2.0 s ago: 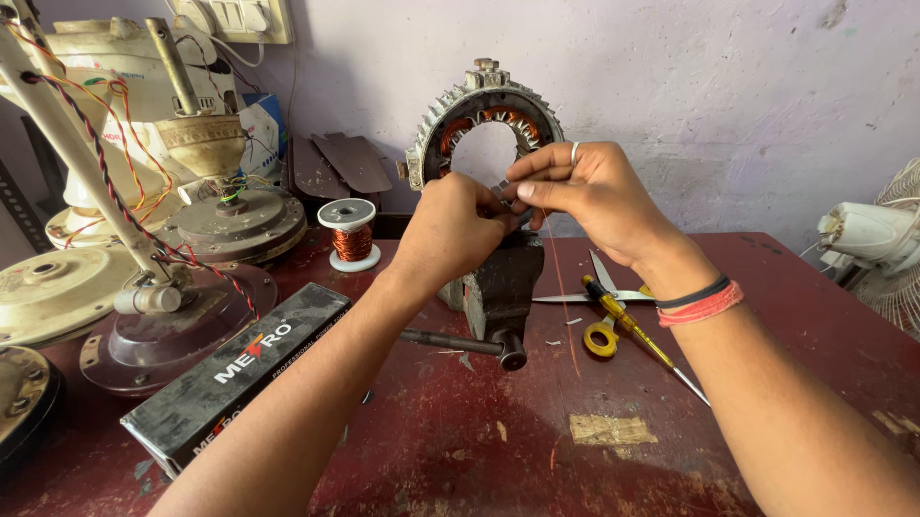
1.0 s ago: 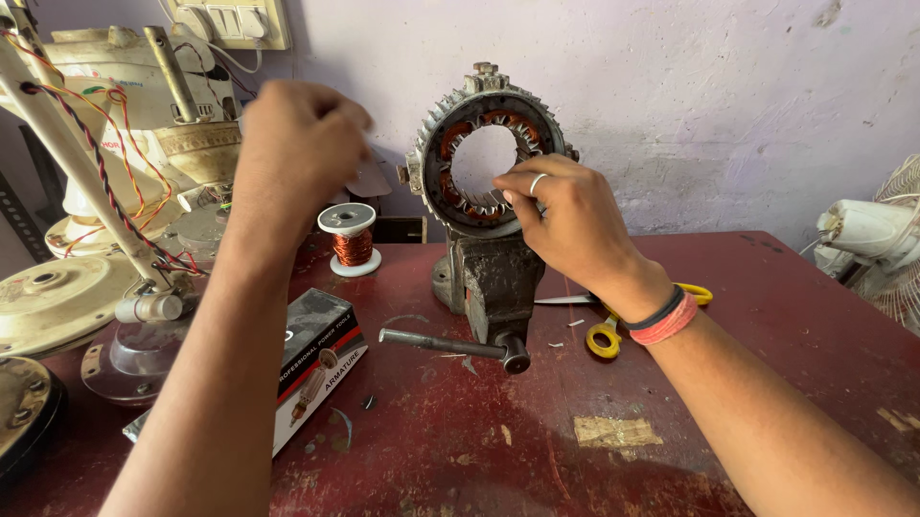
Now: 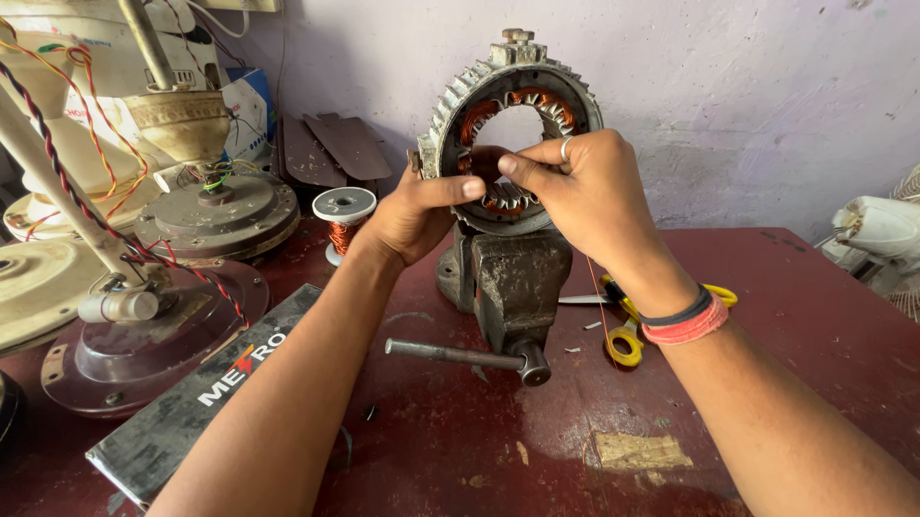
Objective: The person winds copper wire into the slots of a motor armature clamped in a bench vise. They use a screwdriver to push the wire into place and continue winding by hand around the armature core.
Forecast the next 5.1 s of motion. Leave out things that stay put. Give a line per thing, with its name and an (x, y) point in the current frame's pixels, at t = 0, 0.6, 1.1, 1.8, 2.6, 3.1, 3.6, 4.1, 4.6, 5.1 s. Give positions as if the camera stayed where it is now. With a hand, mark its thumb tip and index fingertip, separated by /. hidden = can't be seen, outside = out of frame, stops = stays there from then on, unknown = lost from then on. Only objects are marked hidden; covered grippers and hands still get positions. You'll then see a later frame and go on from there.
thin copper wire strand: (594, 280) (587, 276) (587, 274) (561, 181) (567, 253) (565, 255) (660, 317) (597, 270) (609, 261) (599, 267)
left hand: (479, 185)/(489, 141) (522, 199)/(458, 142) (525, 202)/(442, 129) (514, 192)/(457, 153) (496, 182)/(411, 133) (510, 255)/(550, 190) (516, 259)/(541, 209) (506, 254)/(521, 215) (503, 251)/(521, 202) (508, 269)/(548, 219)
right hand: (506, 165)/(507, 160) (501, 169)/(495, 169) (498, 163)/(508, 163) (568, 168)/(565, 175) (559, 262)/(583, 275) (564, 264)/(589, 275) (560, 246)/(569, 242) (544, 186)/(541, 176) (544, 190)/(538, 178) (542, 191)/(535, 181)

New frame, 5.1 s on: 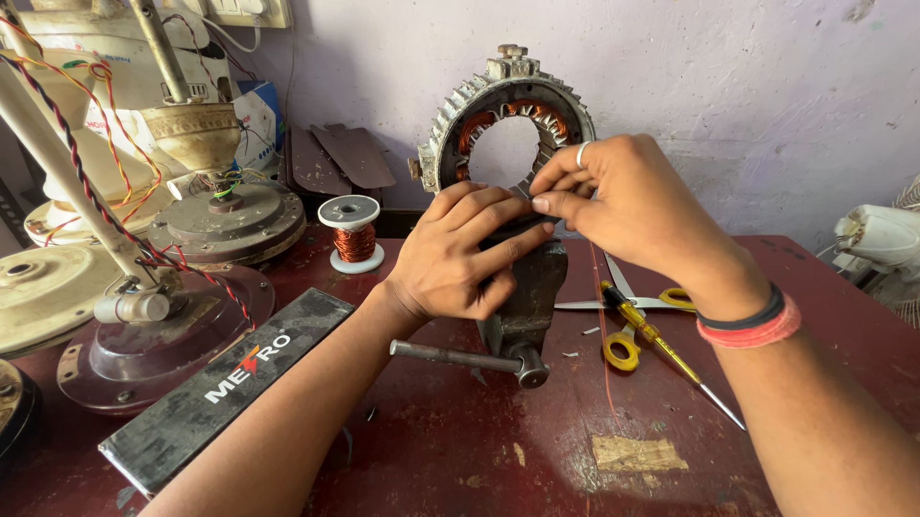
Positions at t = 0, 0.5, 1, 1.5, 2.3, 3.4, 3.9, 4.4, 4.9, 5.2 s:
thin copper wire strand: (595, 273) (548, 191) (539, 212) (546, 257) (552, 274) (557, 283) (556, 287) (580, 277) (553, 213) (577, 284)
left hand: (507, 274)/(546, 226) (503, 262)/(528, 219) (506, 257)/(532, 215) (500, 257)/(512, 193) (503, 261)/(505, 191) (392, 128)/(458, 142) (411, 126)/(498, 167) (410, 135)/(479, 142) (406, 146)/(470, 153) (416, 148)/(492, 170)
right hand: (539, 199)/(532, 190) (556, 176)/(541, 176) (545, 221)/(535, 200) (548, 216)/(544, 207) (536, 231)/(546, 227) (534, 198)/(527, 191) (531, 200)/(525, 199) (555, 221)/(549, 211) (554, 205)/(545, 198) (540, 200)/(536, 189)

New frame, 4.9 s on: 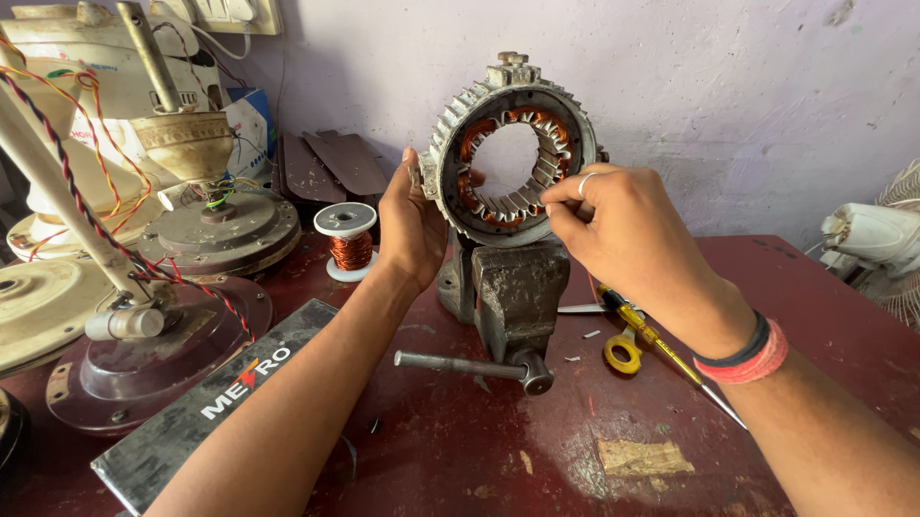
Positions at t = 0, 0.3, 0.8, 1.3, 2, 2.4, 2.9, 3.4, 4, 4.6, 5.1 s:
thin copper wire strand: (553, 218) (579, 288) (531, 210) (550, 232) (547, 215) (555, 221) (549, 215) (544, 213) (587, 273) (557, 219) (550, 218)
left hand: (403, 153)/(467, 160) (414, 155)/(490, 176) (413, 133)/(488, 144) (433, 141)/(490, 147) (427, 215)/(476, 181) (441, 229)/(486, 193) (482, 254)/(492, 184) (501, 229)/(497, 197) (528, 278)/(515, 228) (504, 229)/(499, 184) (502, 237)/(485, 188)
right hand: (554, 210)/(545, 203) (541, 206)/(536, 194) (539, 206)/(530, 195) (555, 227)/(549, 213) (557, 213)/(544, 204) (569, 223)/(553, 211) (560, 214)/(551, 208) (554, 216)/(545, 208) (594, 286)/(584, 255) (561, 221)/(550, 207) (553, 222)/(546, 210)

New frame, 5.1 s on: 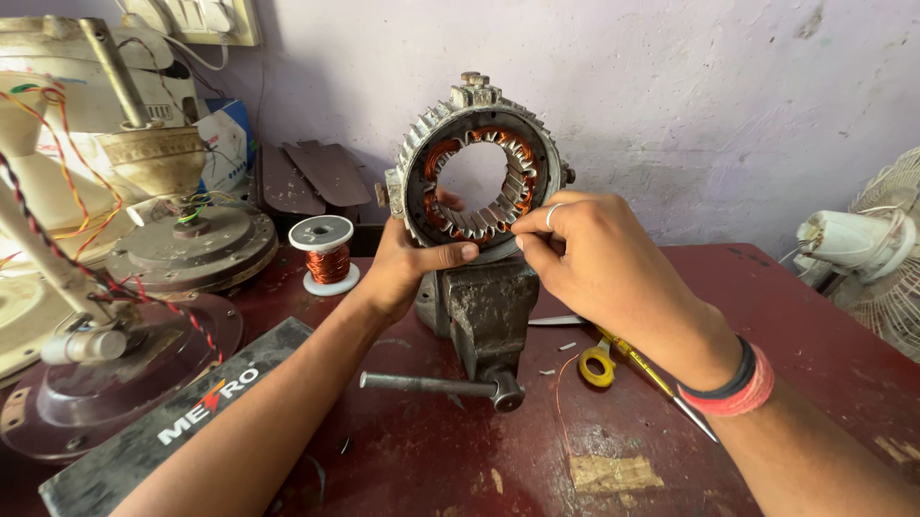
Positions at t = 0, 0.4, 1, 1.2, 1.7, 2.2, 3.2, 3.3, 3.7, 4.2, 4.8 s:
thin copper wire strand: (517, 236) (511, 230) (501, 236) (491, 235) (498, 243) (501, 244) (517, 246) (521, 251) (527, 268) (533, 286) (513, 260)
left hand: (473, 253)/(458, 203) (470, 243)/(448, 194) (473, 250)/(468, 211) (474, 252)/(469, 213) (463, 264)/(477, 214) (475, 257)/(460, 217) (484, 245)/(459, 216) (484, 246)/(461, 219) stops
right hand: (520, 240)/(514, 227) (519, 234)/(509, 216) (506, 242)/(491, 223) (498, 239)/(490, 228) (505, 246)/(500, 235) (503, 251)/(502, 242) (527, 247)/(520, 240) (530, 252)/(526, 244) (548, 274)/(537, 262) (551, 292)/(548, 290) (572, 212)/(599, 218)

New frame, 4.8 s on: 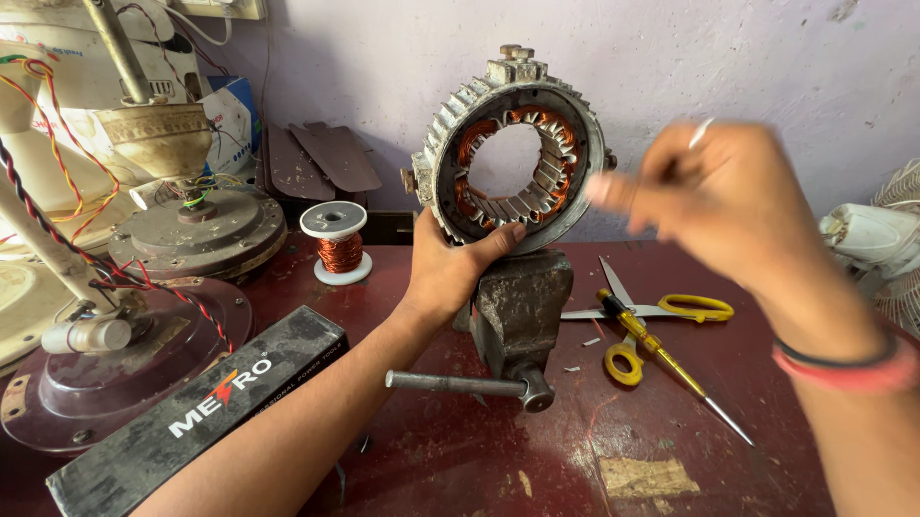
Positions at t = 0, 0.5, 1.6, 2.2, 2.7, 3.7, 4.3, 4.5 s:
thin copper wire strand: (549, 251) (550, 275) (561, 270) (556, 270) (548, 271) (562, 304) (558, 322) (545, 275)
left hand: (520, 230)/(498, 206) (522, 234)/(506, 204) (520, 232)/(484, 193) (521, 232)/(495, 199) (520, 232)/(491, 201) (520, 232)/(499, 205) (519, 231)/(498, 207) (518, 231)/(493, 194)
right hand: (616, 200)/(644, 207) (541, 215)/(531, 167) (544, 224)/(538, 186) (550, 223)/(538, 192) (590, 314)/(539, 277) (577, 331)/(594, 330) (571, 347)/(591, 349) (602, 323)/(558, 302)

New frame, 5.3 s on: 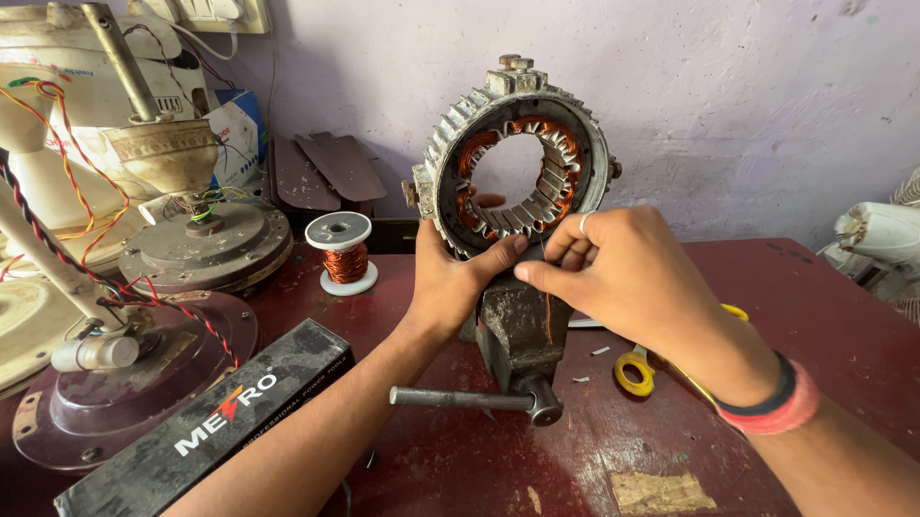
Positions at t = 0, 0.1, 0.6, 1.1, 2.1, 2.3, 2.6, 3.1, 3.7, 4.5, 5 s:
thin copper wire strand: (548, 304) (565, 302) (534, 223) (561, 235) (567, 269) (562, 269) (557, 273) (560, 284) stops
left hand: (520, 244)/(478, 194) (523, 243)/(484, 194) (520, 245)/(491, 200) (518, 243)/(476, 192) (520, 241)/(500, 213) (521, 241)/(498, 214) (521, 241)/(496, 213) (518, 240)/(490, 206) (521, 242)/(503, 209) (524, 252)/(500, 215) (531, 248)/(483, 203)
right hand: (532, 271)/(549, 268) (547, 260)/(557, 259) (541, 225)/(544, 214) (565, 235)/(565, 220) (576, 271)/(574, 264) (565, 276)/(563, 269) (562, 312)/(566, 309) (573, 192)/(639, 102) (545, 231)/(532, 191) (551, 238)/(537, 202) (582, 240)/(558, 187)

